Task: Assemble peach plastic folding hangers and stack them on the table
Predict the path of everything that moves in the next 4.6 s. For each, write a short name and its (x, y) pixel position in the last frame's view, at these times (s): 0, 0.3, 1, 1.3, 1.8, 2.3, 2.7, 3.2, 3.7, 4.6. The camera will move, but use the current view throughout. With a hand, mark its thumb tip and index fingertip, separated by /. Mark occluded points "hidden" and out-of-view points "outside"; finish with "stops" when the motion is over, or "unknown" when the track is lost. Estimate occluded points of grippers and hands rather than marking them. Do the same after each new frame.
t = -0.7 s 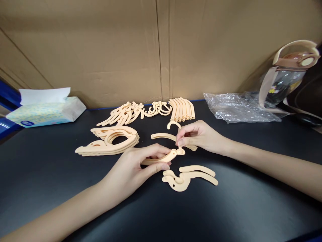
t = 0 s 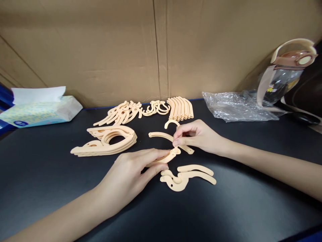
peach plastic hanger hook: (178, 131) (179, 130) (167, 128) (162, 127) (162, 127) (156, 126) (159, 126) (162, 126) (161, 128) (160, 131)
curved peach hanger arm: (158, 162) (157, 160) (148, 160) (149, 161) (148, 161) (146, 163) (146, 163) (143, 167) (139, 170) (140, 171)
curved peach hanger arm: (171, 138) (171, 138) (171, 138) (172, 138) (173, 134) (177, 136) (181, 140) (182, 145) (183, 142) (185, 141)
left hand: (166, 165)/(173, 154) (166, 161)/(172, 152) (161, 154)/(167, 141) (163, 153)/(165, 138) (161, 154)/(165, 140) (163, 153)/(163, 145) (163, 155)/(165, 144) (165, 153)/(166, 149) (164, 144)/(166, 146) (166, 148)/(169, 148)
right hand: (171, 143)/(174, 146) (169, 142)/(174, 145) (180, 131)/(178, 129) (171, 142)/(167, 143) (179, 132)/(170, 133) (169, 138)/(172, 136) (173, 143)/(173, 143) (174, 148)/(174, 151) (169, 152)/(169, 146) (170, 147)/(170, 142)

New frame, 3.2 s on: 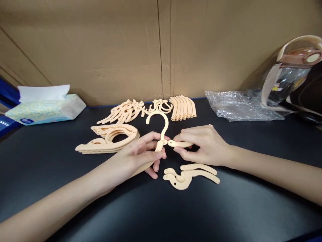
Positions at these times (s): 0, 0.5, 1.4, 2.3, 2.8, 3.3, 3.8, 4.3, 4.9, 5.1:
peach plastic hanger hook: (166, 124) (165, 126) (164, 129) (167, 130) (168, 131) (169, 131) stops
curved peach hanger arm: (147, 165) (143, 168) (144, 169) (145, 170) (146, 171) (148, 169) (152, 164) (151, 166) (153, 161) (153, 160)
left hand: (169, 151)/(169, 147) (167, 142)/(169, 145) (170, 146)/(173, 147) (171, 145)/(174, 143) (171, 148)/(173, 151) (173, 150)/(170, 155) (170, 145)/(170, 159) (171, 144)/(165, 168) (172, 158)/(171, 162) (174, 159)/(171, 163)
right hand: (178, 146)/(177, 149) (173, 151)/(172, 145) (173, 146)/(174, 141) (172, 151)/(178, 147) (171, 157)/(178, 150) (171, 159)/(177, 151) (173, 156)/(177, 152) (173, 156)/(176, 152) (171, 155)/(177, 149) (172, 152)/(177, 145)

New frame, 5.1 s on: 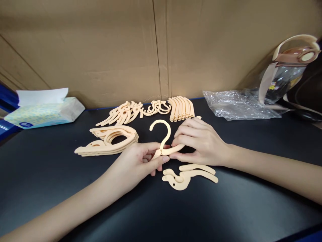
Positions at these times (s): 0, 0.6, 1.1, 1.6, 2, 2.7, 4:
peach plastic hanger hook: (169, 131) (168, 133) (168, 133) (166, 130) (170, 132) (175, 134) (183, 137)
curved peach hanger arm: (151, 161) (151, 160) (151, 160) (152, 161) (162, 164) (172, 151) (182, 148)
curved peach hanger arm: (183, 144) (176, 131) (173, 131) (170, 131) (172, 129) (174, 127) (181, 133)
left hand: (172, 159)/(169, 163) (171, 156)/(162, 166) (171, 156)/(163, 166) (171, 157)/(163, 166) (171, 165)/(160, 175) (164, 153)/(165, 151) (158, 157)/(174, 149)
right hand: (170, 153)/(175, 146) (170, 149)/(171, 142) (170, 151)/(168, 144) (173, 150)/(162, 146) (171, 142)/(176, 142) (185, 131)/(176, 127) (189, 129)/(183, 133)

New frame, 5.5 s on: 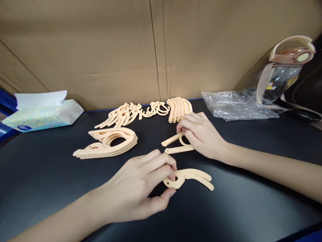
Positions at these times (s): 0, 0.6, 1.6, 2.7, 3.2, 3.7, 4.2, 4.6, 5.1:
curved peach hanger arm: (183, 149) (178, 150) (174, 152) (172, 151) (172, 151) (173, 152) (182, 149) stops
notched peach hanger end piece: (183, 172) (173, 154) (163, 154) (145, 148) (153, 154) (155, 156) (151, 156) (152, 167) (150, 163)
left hand: (170, 186)/(174, 187) (162, 162)/(166, 163) (157, 149)/(159, 145) (156, 148)/(155, 120) (157, 156)/(166, 129) (160, 157)/(170, 135) (161, 155)/(163, 137) (158, 164)/(165, 148) (157, 162)/(165, 152)
right hand: (186, 128)/(181, 135) (180, 144)/(178, 147) (170, 166)/(174, 160) (173, 152)/(176, 154) (173, 151)/(178, 154) (173, 150)/(181, 153) (178, 152)/(180, 147) (180, 149)/(182, 151) (180, 150)/(183, 153)

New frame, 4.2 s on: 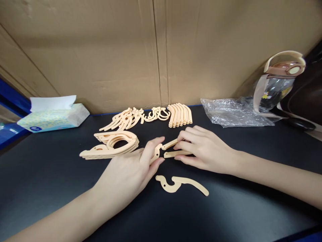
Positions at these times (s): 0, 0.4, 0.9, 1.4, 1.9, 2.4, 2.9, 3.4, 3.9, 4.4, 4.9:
curved peach hanger arm: (180, 153) (179, 153) (178, 153) (179, 153) (180, 158) (179, 160) (180, 160) (179, 162) (174, 163) stops
curved peach hanger arm: (175, 142) (175, 141) (180, 137) (183, 136) (183, 135) (183, 135) (183, 137) (183, 138) stops
notched peach hanger end piece: (151, 159) (151, 168) (150, 165) (148, 165) (144, 169) (139, 173) (149, 167) (149, 170) (151, 169) (154, 167) (156, 170)
left hand: (160, 157)/(162, 141) (157, 166)/(164, 151) (156, 164)/(164, 155) (158, 166)/(164, 149) (156, 168)/(161, 161) (155, 169)/(144, 180) (158, 165)/(153, 172) (158, 167)/(154, 174) (159, 169)/(151, 179) stops
right hand: (176, 156)/(178, 151) (178, 152)/(180, 155) (178, 153)/(181, 157) (180, 153)/(180, 155) (182, 155)/(179, 157) (180, 159)/(179, 158) (181, 158)/(179, 159) (180, 161)/(179, 161) (177, 166)/(180, 162) (178, 164)/(182, 164) (179, 166)/(181, 165)

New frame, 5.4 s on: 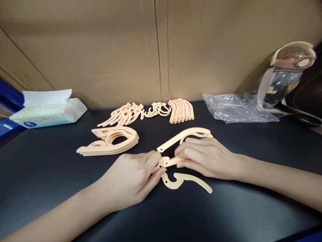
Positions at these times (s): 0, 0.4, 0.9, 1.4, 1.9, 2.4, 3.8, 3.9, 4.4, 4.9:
peach plastic hanger hook: hidden hidden hidden hidden hidden hidden hidden hidden (181, 145) (177, 138)
curved peach hanger arm: (176, 161) (176, 161) (176, 161) (176, 160) (177, 160) (181, 157) (183, 158) (183, 158) (183, 159) (184, 166)
curved peach hanger arm: (182, 135) (182, 135) (182, 137) (183, 137) (183, 136) (180, 139) (178, 138) (178, 139) (178, 138) (177, 131)
notched peach hanger end piece: (155, 169) (155, 170) (155, 170) (154, 168) (153, 167) (155, 166) (154, 169) (153, 169) (152, 169) (148, 175)
left hand: (162, 167)/(155, 176) (161, 169)/(152, 176) (162, 168)/(152, 175) (163, 167)/(151, 174) (162, 165)/(151, 174) (163, 164)/(151, 170) (165, 165)/(152, 170) (164, 164)/(152, 170) (161, 164)/(149, 171) (161, 165)/(154, 166)
right hand: (179, 163)/(182, 161) (179, 165)/(182, 162) (178, 164)/(183, 162) (180, 164)/(185, 162) (179, 164)/(184, 162) (177, 161)/(181, 160) (177, 166)/(177, 160) (178, 166)/(176, 157) (182, 145)/(181, 148) (182, 140)/(178, 142)

